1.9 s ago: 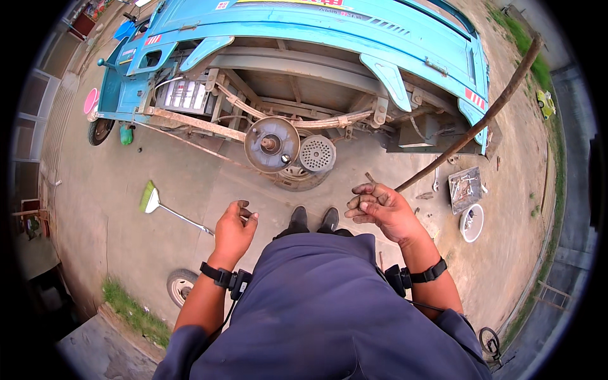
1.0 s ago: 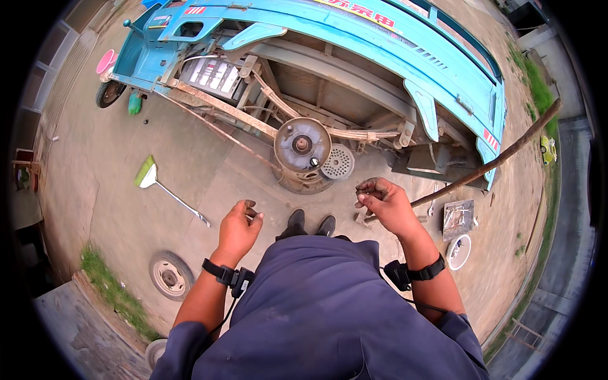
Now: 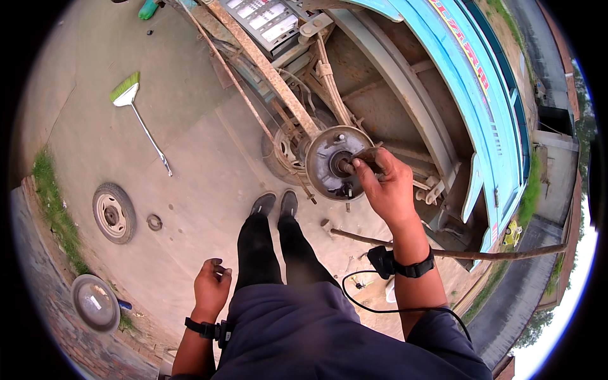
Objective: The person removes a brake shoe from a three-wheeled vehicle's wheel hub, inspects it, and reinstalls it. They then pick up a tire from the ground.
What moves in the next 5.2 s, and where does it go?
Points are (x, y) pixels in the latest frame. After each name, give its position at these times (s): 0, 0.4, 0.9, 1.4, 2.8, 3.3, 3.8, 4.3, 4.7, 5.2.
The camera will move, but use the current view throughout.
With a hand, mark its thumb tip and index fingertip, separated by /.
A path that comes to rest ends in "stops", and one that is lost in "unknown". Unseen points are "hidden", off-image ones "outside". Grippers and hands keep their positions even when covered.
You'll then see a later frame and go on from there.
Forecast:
ring-shaped brake shoe assembly: (154, 222) (154, 222) (154, 222) (154, 222) (154, 222) (154, 222) (154, 222) (156, 223) (157, 223) (140, 226)
small metal axle key: (377, 146) (365, 161) (347, 183) (326, 207) (164, 302) (152, 286) (155, 252) (152, 242) stops
right hand: (356, 166)/(362, 161) (360, 165)/(365, 161) (358, 169)/(365, 162) (340, 208)/(340, 200) (198, 274)/(199, 261) (165, 238)/(166, 229) (164, 221)/(166, 214) (163, 217)/(164, 210) (165, 217)/(166, 211) (153, 221)/(157, 214)

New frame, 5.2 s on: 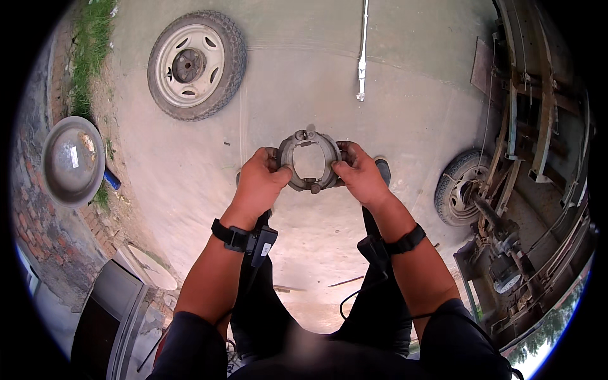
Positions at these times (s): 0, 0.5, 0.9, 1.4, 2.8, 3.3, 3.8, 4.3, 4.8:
ring-shaped brake shoe assembly: (310, 161) (530, 330) hidden hidden hidden hidden hidden hidden hidden
left hand: (288, 168)/(282, 161) (499, 330)/(498, 306) unknown
right hand: (332, 163)/(331, 149) (508, 299)/(509, 267) unknown

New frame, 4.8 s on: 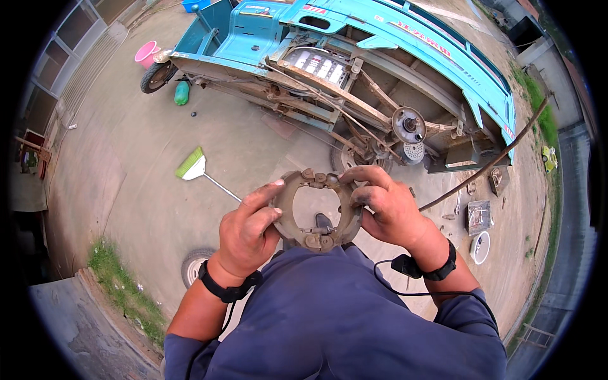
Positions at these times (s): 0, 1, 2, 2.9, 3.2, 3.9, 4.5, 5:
ring-shaped brake shoe assembly: (316, 210) (417, 160) (410, 143) (411, 130) (410, 130) (408, 132) (400, 135) (406, 131)
left hand: (273, 214)/(272, 209) (390, 162)/(406, 152) (403, 132)/(401, 124) (414, 121)/(423, 124) (414, 119)/(422, 122) (410, 119)/(417, 116) (391, 139)/(384, 146) (400, 138)/(393, 143)
right hand: (360, 210)/(353, 198) (429, 165)/(428, 146) (422, 144)/(417, 145) (406, 145)/(398, 148) (405, 145)/(395, 150) (408, 147)/(406, 160) (411, 145)/(417, 156) (418, 130)/(420, 128)

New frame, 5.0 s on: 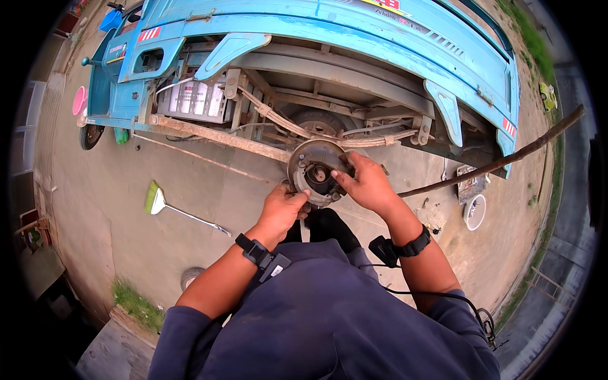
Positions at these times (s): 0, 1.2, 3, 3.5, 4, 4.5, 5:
left hand: (308, 190)/(303, 193) (315, 204)/(298, 201) (309, 193)/(296, 184) (316, 191)/(298, 183) (313, 188)/(301, 186) (309, 180)/(301, 185) (306, 170)/(306, 182)
right hand: (334, 174)/(344, 161) (345, 189)/(350, 169) (326, 164)/(326, 152) (328, 163)/(332, 153) (326, 161)/(327, 148) stops

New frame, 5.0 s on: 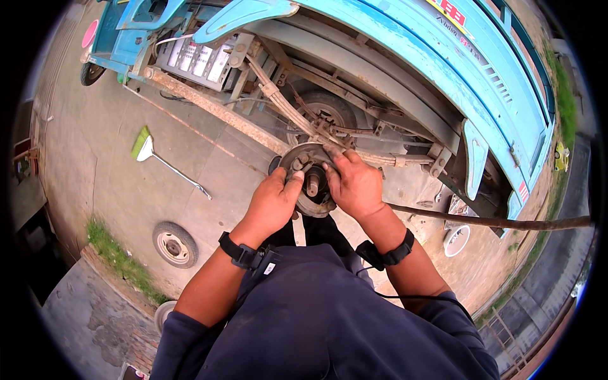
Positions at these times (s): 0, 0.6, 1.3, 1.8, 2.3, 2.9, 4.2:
left hand: (301, 173)/(298, 183) (300, 174)/(296, 187) (299, 173)/(297, 179) (298, 173)/(294, 179) (297, 174)/(290, 177) (305, 199)/(298, 176) (297, 191)/(288, 179)
right hand: (327, 167)/(328, 150) (328, 167)/(330, 150) (327, 163)/(321, 144) (317, 160)/(318, 145) (319, 159)/(321, 143) (318, 159)/(321, 143) (313, 160)/(318, 146)

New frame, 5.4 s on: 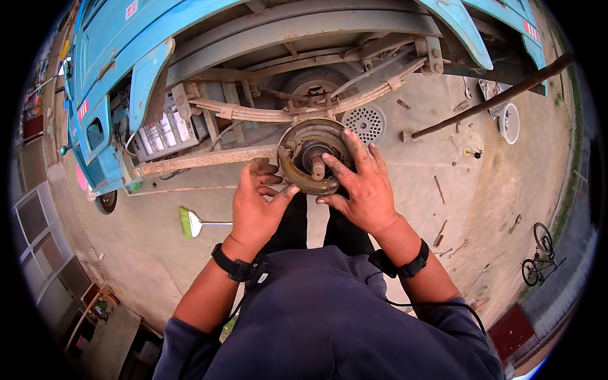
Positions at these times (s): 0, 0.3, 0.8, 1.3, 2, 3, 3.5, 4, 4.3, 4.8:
left hand: (294, 186)/(270, 160) (286, 171)/(266, 148) (294, 191)/(291, 167) (303, 200)/(295, 175) (296, 176)/(299, 169) (298, 180)/(294, 166) (310, 191)/(299, 166) (305, 190)/(288, 166) (298, 181)/(285, 158) (309, 188)/(289, 161)
right hand: (325, 201)/(328, 153) (325, 202)/(330, 156) (324, 200)/(334, 157) (326, 206)/(335, 155) (334, 189)/(338, 146) (329, 137)/(316, 111) stops

